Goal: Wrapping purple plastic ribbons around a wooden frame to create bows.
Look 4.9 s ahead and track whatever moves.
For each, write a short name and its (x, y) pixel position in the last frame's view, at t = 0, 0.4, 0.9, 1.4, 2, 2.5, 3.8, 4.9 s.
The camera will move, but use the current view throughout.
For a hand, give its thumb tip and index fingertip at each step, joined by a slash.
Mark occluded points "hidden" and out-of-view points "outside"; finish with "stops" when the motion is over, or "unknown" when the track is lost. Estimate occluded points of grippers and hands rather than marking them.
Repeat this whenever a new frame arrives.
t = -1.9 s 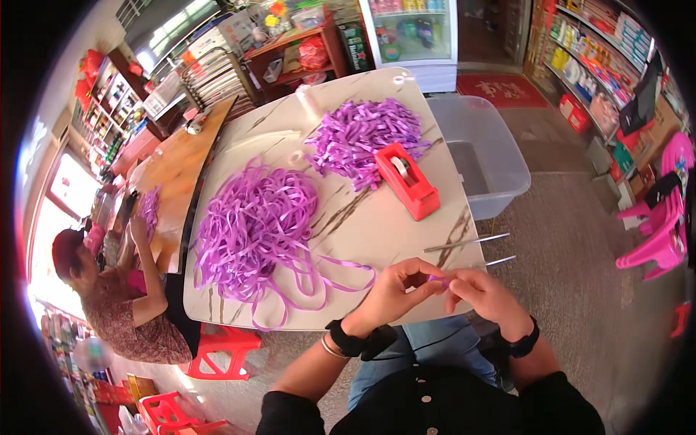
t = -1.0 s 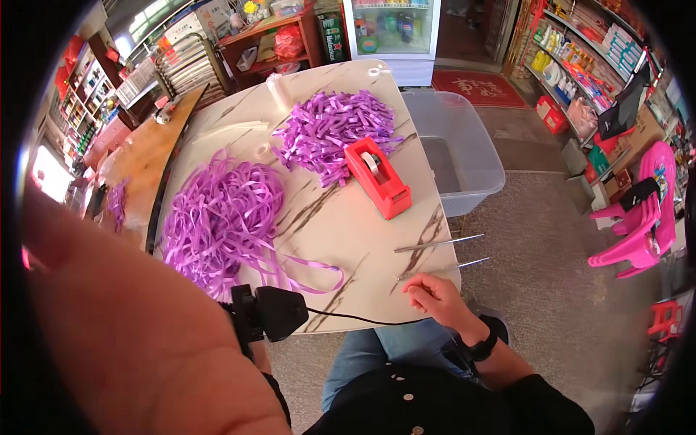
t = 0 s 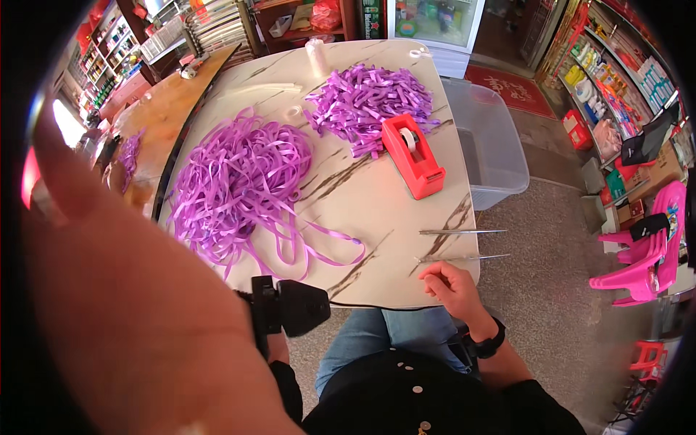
purple ribbon loop: (339, 244) (343, 240) (352, 259) (378, 253) (454, 262) (552, 323) (528, 283) (512, 281)
left hand: (133, 279)/(123, 134) (358, 265)/(349, 255) (411, 301)/(407, 293) (419, 333)/(420, 324) (470, 311)/(479, 312) (525, 310)/(532, 329) (533, 253)/(528, 289) (532, 243)/(532, 258)
right hand: (430, 279)/(424, 279) (433, 277)/(428, 279) (429, 272)/(419, 270) (438, 276)/(418, 266) (509, 296)/(487, 254) (571, 316)/(580, 294) (541, 286)/(521, 292) (480, 314)/(470, 313)

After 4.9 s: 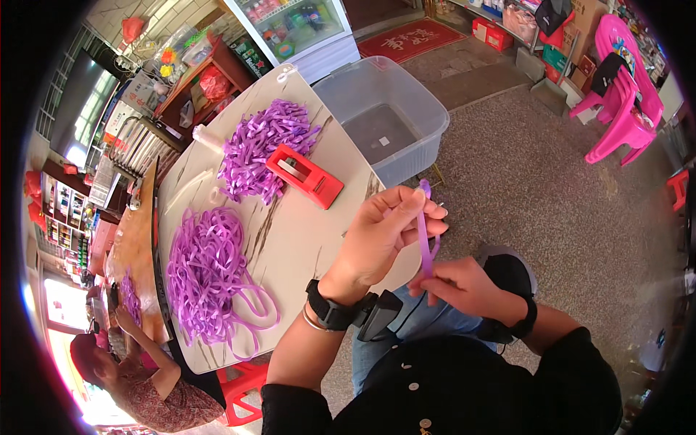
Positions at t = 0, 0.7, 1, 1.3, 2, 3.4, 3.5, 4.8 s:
purple ribbon loop: (425, 241) (425, 279) (376, 286) (374, 285) (382, 286) (438, 299) (439, 301) (465, 203)
left hand: (416, 196)/(429, 208) (351, 280)/(356, 297) (290, 238)/(298, 249) (307, 210)/(312, 221) (284, 252)/(289, 267) (364, 327)/(362, 333) (369, 327)/(368, 333) (398, 177)/(401, 180)
right hand: (424, 285)/(416, 288) (493, 283)/(486, 277) (464, 332)/(454, 330) (449, 361)/(443, 360) (477, 304)/(468, 298) (502, 287)/(510, 260) (502, 289)/(508, 262) (489, 182)/(487, 196)

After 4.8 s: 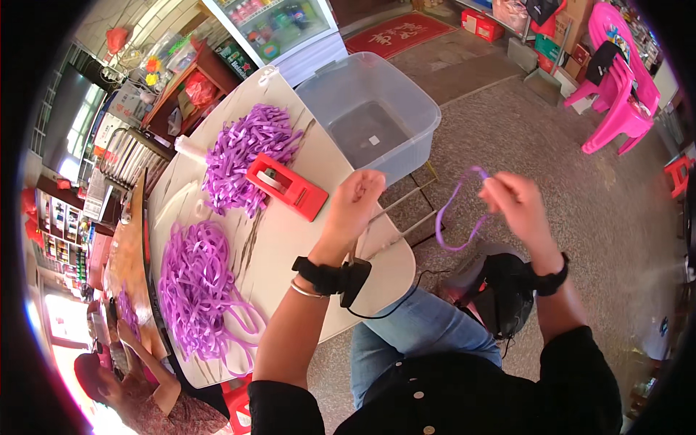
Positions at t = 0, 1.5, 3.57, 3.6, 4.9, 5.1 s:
purple ribbon loop: (461, 210) (415, 219) (422, 205) (422, 189) (413, 218) (423, 230)
left hand: (387, 184)/(391, 186) (406, 198)/(397, 199) (399, 198)/(394, 201) stops
right hand: (487, 186)/(485, 201) (427, 239)/(423, 244) (467, 204)/(445, 204) (437, 157)/(415, 167) (412, 224)/(411, 233) (446, 256)/(441, 266)

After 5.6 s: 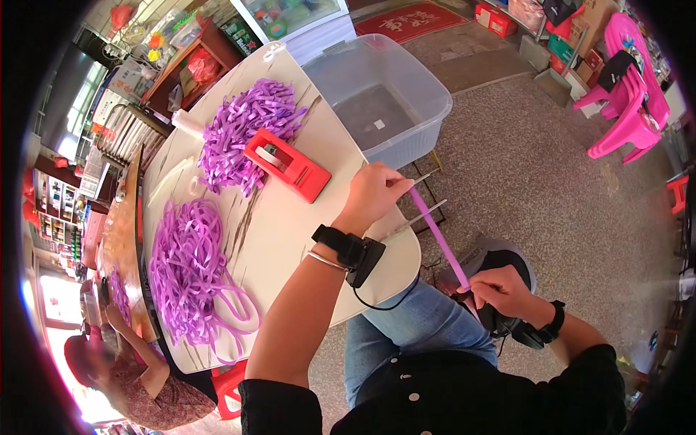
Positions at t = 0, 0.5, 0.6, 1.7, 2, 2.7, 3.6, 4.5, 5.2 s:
purple ribbon loop: (437, 234) (438, 233) (437, 231) (408, 184) (410, 187) (419, 203) (424, 208) (420, 198) (418, 200)
left hand: (408, 186)/(401, 185) (409, 186)/(401, 186) (409, 186)/(402, 186) (388, 172)/(388, 179) (394, 176)/(390, 180) (408, 184)/(401, 186) (432, 208)/(431, 201) unknown
right hand: (476, 287)/(466, 291) (472, 288)/(464, 294) (472, 286)/(463, 289) (392, 141)/(382, 153) (393, 147)/(395, 159) (412, 192)/(413, 203) (425, 216)/(422, 218) (428, 215)/(424, 218) (431, 217)/(427, 221)

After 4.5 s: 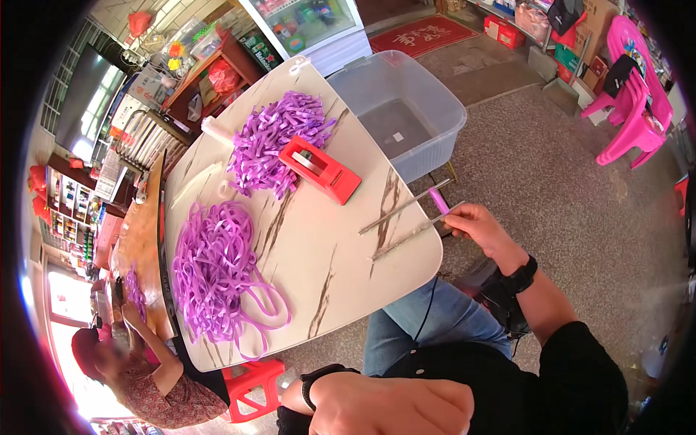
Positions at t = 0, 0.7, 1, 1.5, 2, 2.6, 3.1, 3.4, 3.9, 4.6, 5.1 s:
piece of clear tape: hidden hidden hidden hidden (320, 167) (347, 181) (353, 180) (374, 171) (439, 203) stops
left hand: outside (425, 223)/(451, 225) (417, 220)/(450, 226) (412, 222)/(443, 224) (418, 220)/(446, 228) (416, 221)/(443, 241) (415, 222)/(447, 230) (418, 221)/(454, 217) unknown
right hand: (447, 218)/(444, 221) (450, 219)/(447, 223) (449, 217)/(447, 222) (416, 164)/(415, 173) (324, 172)/(334, 173) (360, 193)/(367, 195) (363, 182)/(369, 178) (385, 178)/(390, 176) (444, 202)/(451, 202) (443, 203)/(451, 196) (449, 201)/(467, 189)

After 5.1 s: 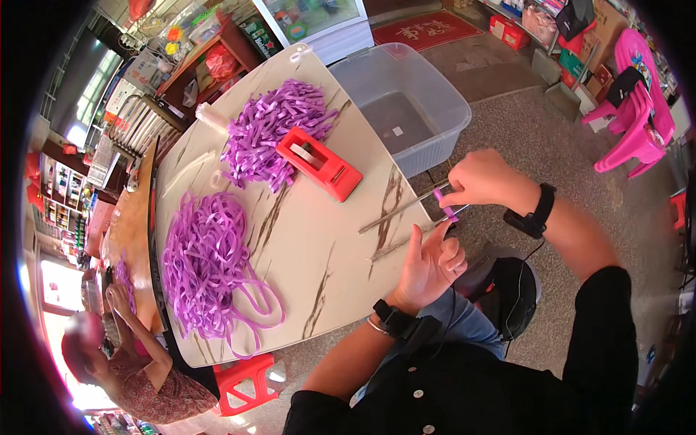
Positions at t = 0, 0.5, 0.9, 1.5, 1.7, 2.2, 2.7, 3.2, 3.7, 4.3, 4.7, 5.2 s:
right hand: (453, 203)/(471, 191) (431, 210)/(420, 212) (426, 207)/(419, 212) (442, 199)/(445, 208) (444, 193)/(447, 201) (459, 189)/(448, 210) (453, 189)/(452, 195) (456, 192)/(455, 198) (442, 211)/(437, 215) (433, 207)/(428, 216) (443, 202)/(456, 205) (449, 201)/(450, 202)

